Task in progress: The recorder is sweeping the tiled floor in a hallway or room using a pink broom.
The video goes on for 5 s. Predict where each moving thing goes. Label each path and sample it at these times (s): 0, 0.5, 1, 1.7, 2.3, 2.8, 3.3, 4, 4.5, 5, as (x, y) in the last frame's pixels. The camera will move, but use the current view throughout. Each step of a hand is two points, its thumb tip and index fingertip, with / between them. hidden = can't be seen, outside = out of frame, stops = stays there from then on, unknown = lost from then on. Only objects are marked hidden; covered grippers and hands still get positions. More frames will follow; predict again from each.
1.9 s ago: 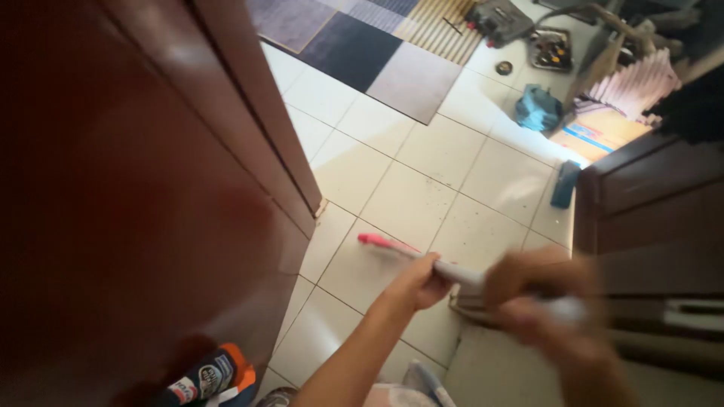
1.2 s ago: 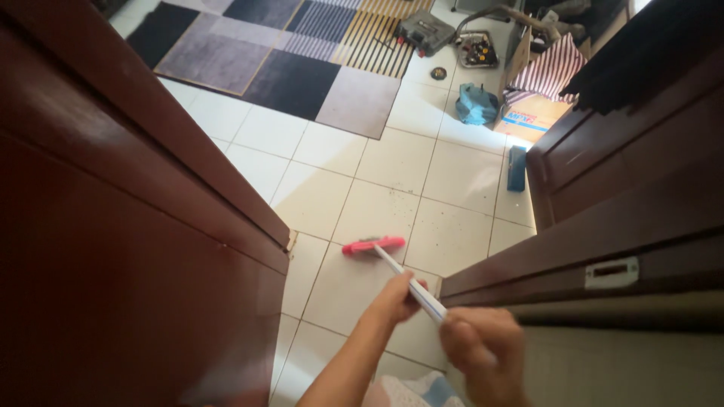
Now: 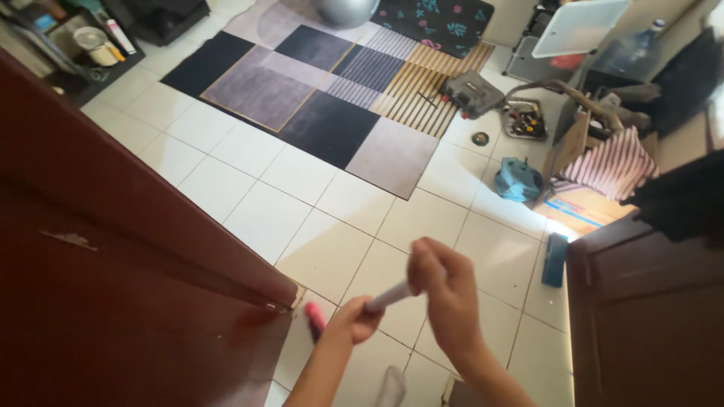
pink broom with white handle: (316, 318) (327, 310) (332, 309) (336, 302) (311, 245) (299, 219) (360, 227) (381, 240) (316, 153) (283, 127)
left hand: (373, 300)/(373, 303) (349, 263)/(347, 245) (340, 240)/(335, 227) (357, 213)/(360, 220) (348, 170)/(345, 182) (350, 210)/(349, 215) (378, 185)/(374, 176) (406, 194)/(404, 188) (376, 147)/(369, 159) (345, 143)/(341, 142)
right hand: (435, 243)/(428, 279) (308, 216)/(324, 235) (288, 211)/(299, 228) (325, 164)/(330, 174) (315, 92)/(319, 129) (330, 159)/(332, 170) (326, 111)/(333, 138) (355, 128)/(361, 146) (368, 56)/(364, 93) (351, 106)/(352, 110)

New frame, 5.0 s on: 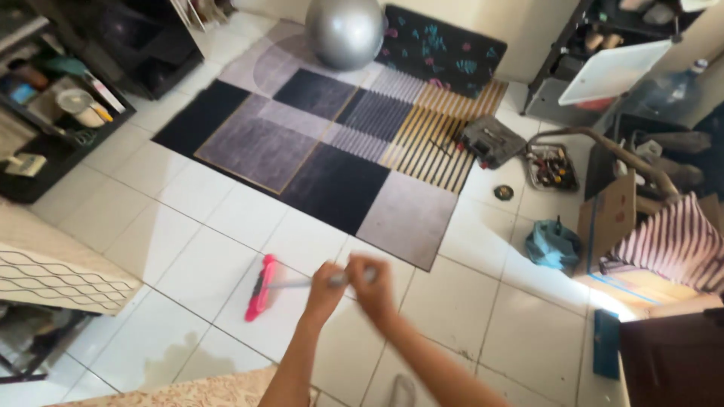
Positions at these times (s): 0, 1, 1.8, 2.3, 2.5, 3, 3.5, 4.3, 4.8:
pink broom with white handle: (264, 287) (359, 143) (383, 147) (462, 148) (490, 115) (530, 83) (539, 80) (565, 86) (554, 98)
small round dark metal disc: (503, 192) (503, 192) (503, 192) (503, 192) (503, 192) (503, 192) (543, 69) (508, 150) (508, 150)
left hand: (347, 282)/(343, 281) (424, 151)/(412, 164) (437, 162)/(430, 168) (535, 158)/(533, 159) (583, 162)/(574, 161) (549, 162)/(556, 164) (531, 162)/(536, 163) (566, 175)/(573, 176) (610, 168)/(603, 171)
right hand: (352, 265)/(353, 267) (422, 44)/(412, 78) (429, 67)/(423, 92) (551, 37)/(535, 59) (646, 50)/(620, 62) (602, 101)/(578, 110) (565, 118)/(549, 126) (625, 123)/(602, 127) (707, 63)/(679, 75)

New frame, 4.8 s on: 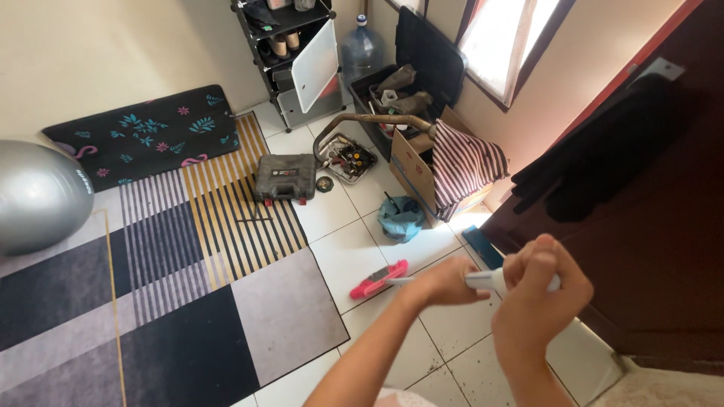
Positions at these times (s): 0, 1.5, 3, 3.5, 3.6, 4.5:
pink broom with white handle: (380, 280) (402, 253) outside outside outside outside
left hand: (485, 297)/(477, 292) (491, 277)/(487, 274) outside outside outside outside
right hand: (541, 244)/(529, 276) (545, 242)/(532, 263) outside outside outside outside

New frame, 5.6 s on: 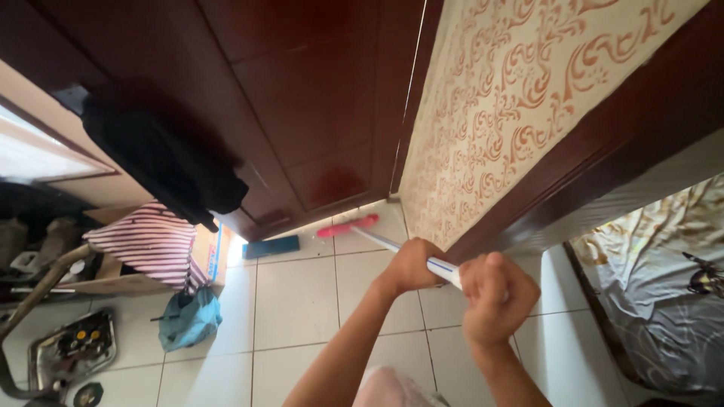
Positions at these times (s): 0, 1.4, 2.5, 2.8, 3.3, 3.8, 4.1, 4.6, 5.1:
pink broom with white handle: (351, 227) (316, 230) (317, 221) (308, 233) (301, 230) (305, 221) (308, 222) (316, 214) (326, 225)
left hand: (443, 278)/(438, 272) (391, 285)/(385, 282) (410, 280)/(407, 273) (400, 284)/(397, 277) (398, 280)/(398, 268) (398, 274)/(394, 264) (395, 277)/(391, 270) (410, 284)/(407, 276) (423, 280)/(423, 271)
right hand: (491, 259)/(483, 296) (364, 286)/(371, 289) (393, 264)/(398, 284) (382, 267)/(385, 285) (386, 260)/(391, 284) (384, 253)/(384, 271) (378, 261)/(382, 281) (399, 273)/(401, 290) (422, 259)/(420, 285)

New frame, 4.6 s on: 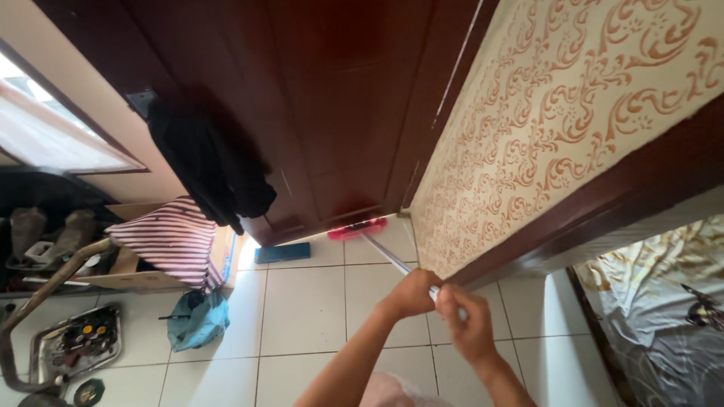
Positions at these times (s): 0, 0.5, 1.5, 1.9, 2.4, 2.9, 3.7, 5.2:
pink broom with white handle: (359, 231) (369, 243) (358, 252) (353, 261) (345, 290) (435, 265) (426, 307) (445, 192)
left hand: (445, 305)/(441, 297) (458, 302)/(457, 293) (428, 251)/(421, 248) (423, 250)/(418, 241) (443, 258)/(439, 253) (440, 280)/(436, 275) (466, 270)/(467, 256) (442, 160)/(424, 145)
right hand: (445, 295)/(445, 312) (473, 284)/(468, 309) (415, 225)/(412, 248) (406, 224)/(408, 245) (458, 190)/(451, 231) (468, 225)/(457, 253) (485, 205)/(472, 232) (445, 102)/(455, 129)

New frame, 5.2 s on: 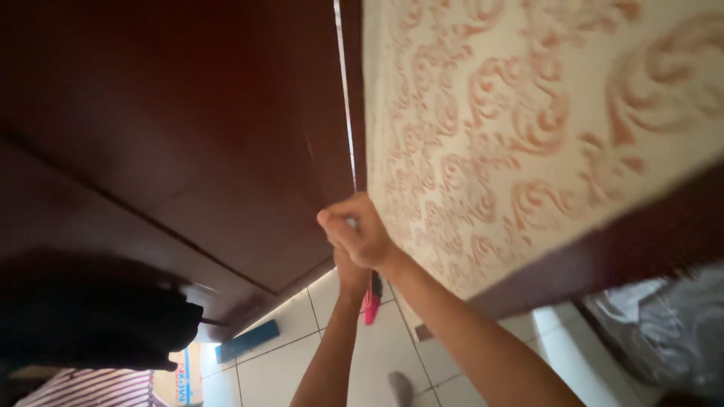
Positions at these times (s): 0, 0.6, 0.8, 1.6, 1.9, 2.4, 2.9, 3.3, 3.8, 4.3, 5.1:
pink broom with white handle: (372, 297) (361, 285) (347, 304) outside outside outside outside outside outside (292, 388) (312, 359)
left hand: (367, 236)/(343, 220) (365, 228)/(365, 218) (366, 240)/(359, 212) (314, 328)/(313, 344) (249, 400)/outside (291, 334)/(287, 323) outside (268, 357)/(271, 348) (299, 311)/(294, 311) (311, 276)/(305, 271) (307, 259)/(303, 255)
right hand: (321, 217)/(348, 242) (293, 156)/(318, 195) (308, 175)/(323, 211) (347, 258)/(374, 256) (235, 396)/(251, 398) (156, 386)/(197, 401) outside outside (144, 344)/(204, 351) (204, 287)/(266, 294) (229, 253)/(252, 280)

